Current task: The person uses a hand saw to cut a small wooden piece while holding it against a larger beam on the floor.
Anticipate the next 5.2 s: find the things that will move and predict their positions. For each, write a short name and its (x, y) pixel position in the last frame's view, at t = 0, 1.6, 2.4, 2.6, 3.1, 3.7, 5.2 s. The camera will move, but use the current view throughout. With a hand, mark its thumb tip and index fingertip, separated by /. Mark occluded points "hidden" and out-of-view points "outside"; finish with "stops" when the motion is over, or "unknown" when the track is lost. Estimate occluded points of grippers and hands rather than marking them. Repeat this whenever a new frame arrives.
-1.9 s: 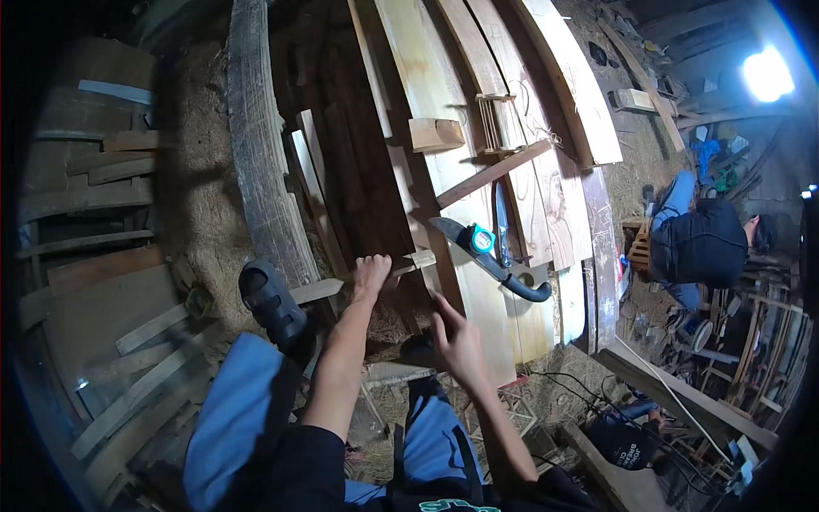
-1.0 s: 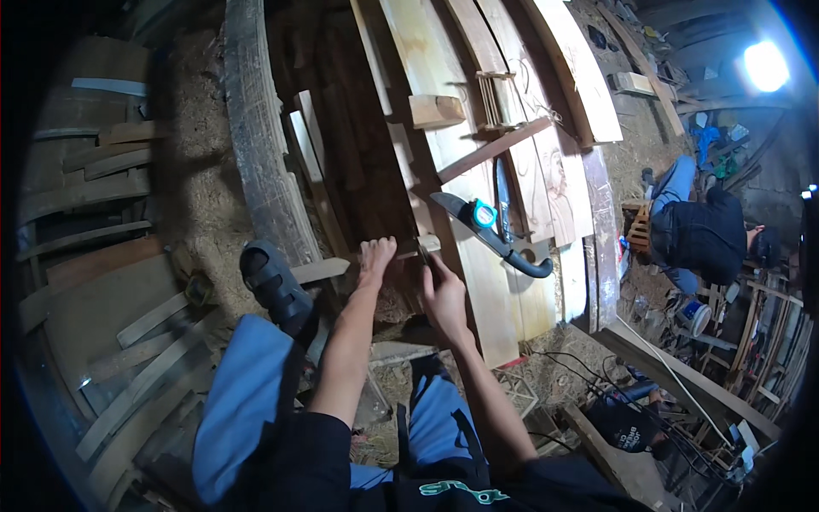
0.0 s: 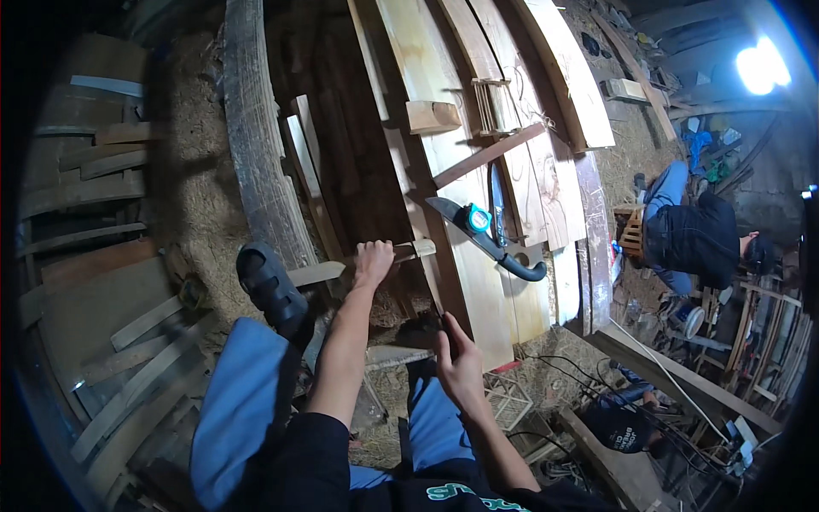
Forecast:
small hand saw with dark handle: (436, 307) (416, 274) (424, 286) (415, 275) (416, 238) (413, 248) (422, 249)
left hand: (389, 252)/(386, 251) (387, 252)/(383, 250) (385, 251)/(382, 249) (379, 251)/(376, 248) (388, 261)/(386, 251) (378, 253)/(377, 256) (386, 257)/(379, 224)
right hand: (441, 333)/(447, 311) (426, 292)/(430, 276) (431, 310)/(436, 293) (421, 300)/(428, 285) (409, 251)/(418, 241) (410, 278)/(422, 247) (432, 272)/(440, 256)

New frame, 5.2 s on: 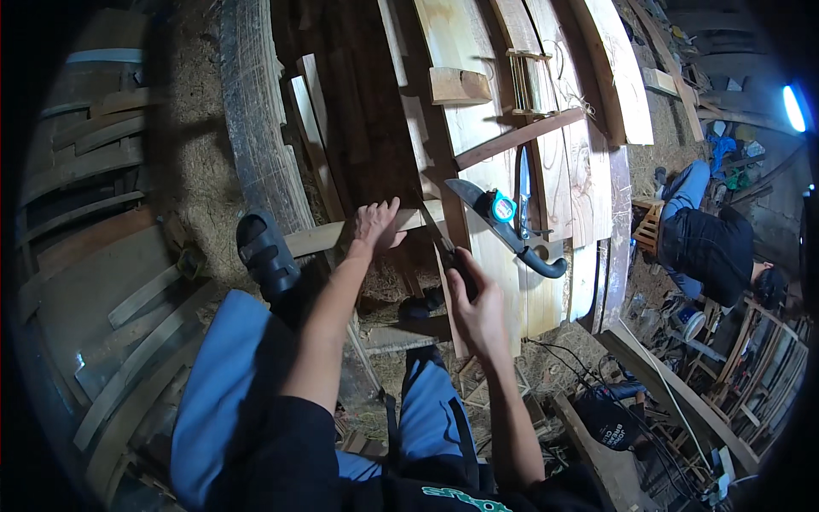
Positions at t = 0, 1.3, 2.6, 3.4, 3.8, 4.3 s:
small hand saw with dark handle: (442, 243) (441, 203) (419, 220) (447, 265) (450, 262) (446, 226)
left hand: (397, 235)/(392, 198) (399, 233)/(394, 197) (404, 244)/(382, 223) (401, 237)/(391, 203) stops
right hand: (452, 272)/(461, 252) (452, 193)/(453, 191) (420, 244)/(432, 215) (452, 295)/(458, 274) (462, 293)/(467, 276) (459, 236)/(458, 230)

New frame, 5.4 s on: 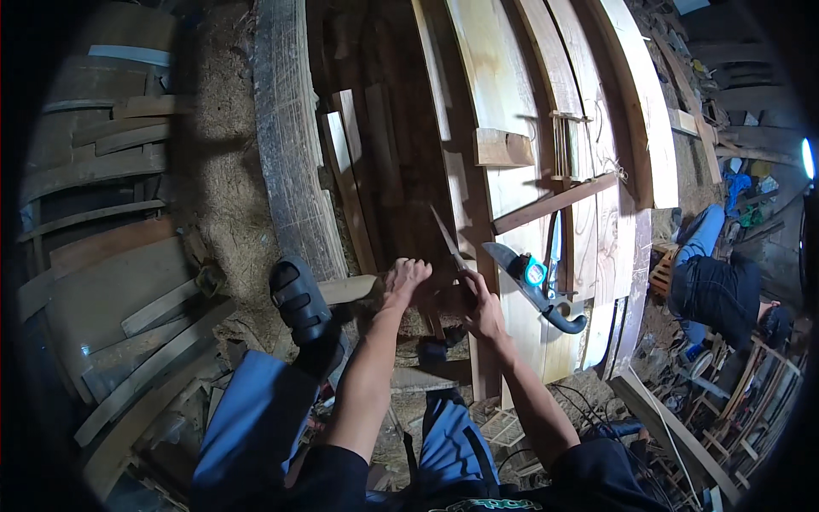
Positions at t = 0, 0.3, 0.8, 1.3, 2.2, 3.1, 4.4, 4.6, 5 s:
small hand saw with dark handle: (457, 257) (457, 275) (470, 314) (474, 314) (472, 274) (451, 289) (472, 291) (469, 286) (466, 277)
left hand: (417, 287)/(421, 265) (429, 295)/(413, 267) (431, 288)/(425, 253) (432, 296)/(429, 262) (425, 293)/(423, 257) (414, 272)/(420, 257) (432, 282)/(424, 244) stops
right hand: (459, 303)/(466, 269) (459, 309)/(466, 284) (478, 340)/(482, 322) (476, 334)/(479, 321) (470, 277)/(470, 274) (451, 326)/(461, 304) (481, 313)/(484, 296) (479, 306)/(481, 290) (475, 285)/(476, 277)

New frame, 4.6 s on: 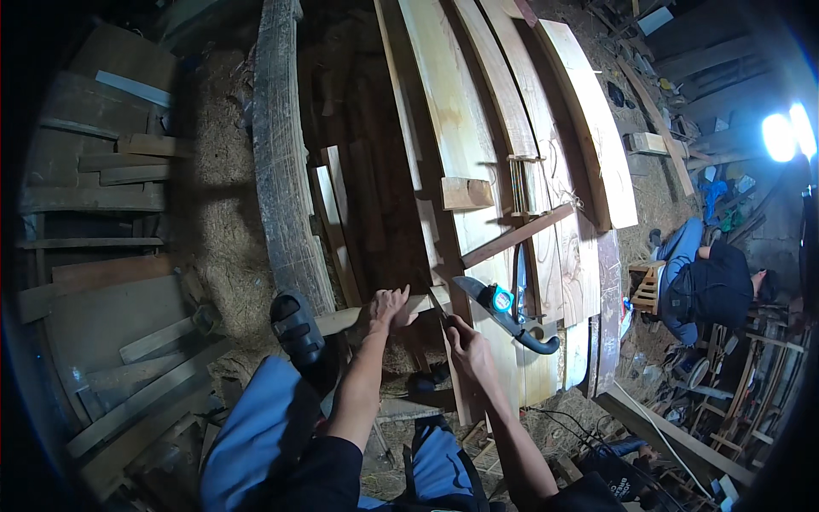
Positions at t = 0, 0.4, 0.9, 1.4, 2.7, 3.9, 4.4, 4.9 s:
small hand saw with dark handle: (442, 314) (438, 306) (448, 298) (430, 292) (438, 325) (458, 345) stops
right hand: (451, 330)/(453, 317) (446, 312)/(448, 307) (447, 302)/(449, 302) (430, 297)/(434, 296) (437, 353)/(445, 326) (465, 376)/(472, 354) (461, 375)/(469, 352) (464, 365)/(470, 346)

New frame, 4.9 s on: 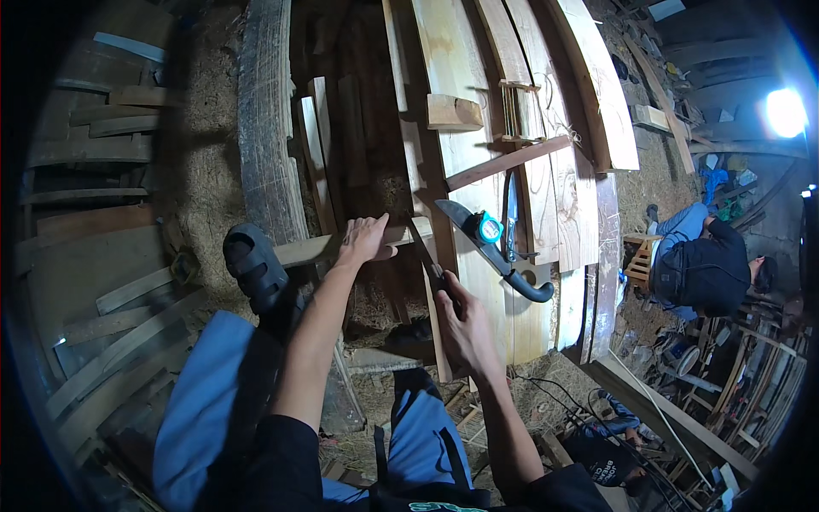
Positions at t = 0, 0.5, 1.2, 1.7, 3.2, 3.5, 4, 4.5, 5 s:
small hand saw with dark handle: (434, 268) (426, 258) (411, 237) (411, 216) (428, 280) (425, 273) (423, 254) (430, 246) (425, 239)
right hand: (441, 292)/(449, 273) (437, 275)/(444, 264) (418, 252)/(425, 246) (410, 219)/(412, 219) (431, 312)/(442, 290) (431, 305)/(440, 284) (437, 271)/(441, 262) (445, 251)/(445, 250) (431, 246)/(432, 247)

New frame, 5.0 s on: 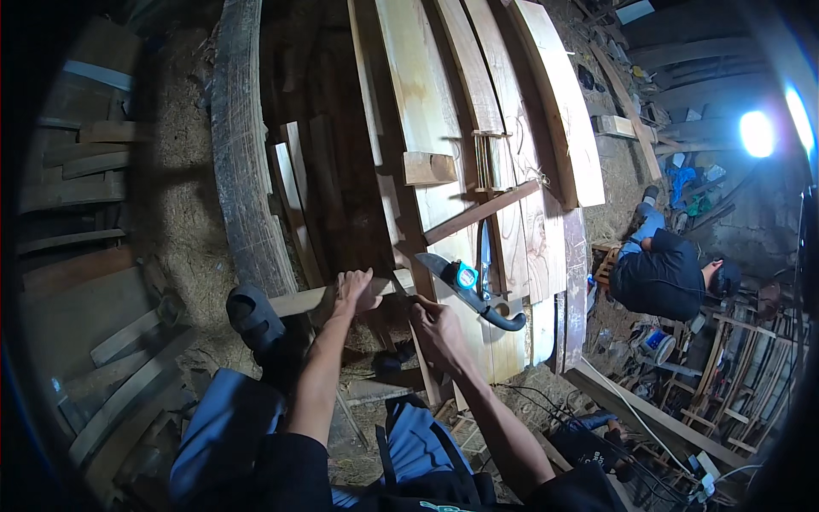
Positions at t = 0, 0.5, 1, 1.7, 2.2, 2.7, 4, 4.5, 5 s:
small hand saw with dark handle: (408, 297) (396, 296) (390, 284) (390, 269) (389, 289) (403, 297) (395, 289) (402, 295) (410, 336)
left hand: (374, 300)/(366, 270) (365, 293)/(359, 275) (358, 286)/(358, 278) (366, 293)/(359, 265) (352, 287)/(353, 280) (361, 297)/(356, 286) (364, 287)/(363, 288) (365, 290)/(365, 288) (370, 284)/(364, 284)
right hand: (414, 306)/(414, 301) (399, 306)/(401, 294) (391, 296)/(395, 286) (387, 270)/(390, 264) (387, 306)/(395, 287) (395, 313)/(405, 293) (395, 299)/(397, 291) (402, 317)/(406, 299) (420, 360)/(421, 341)

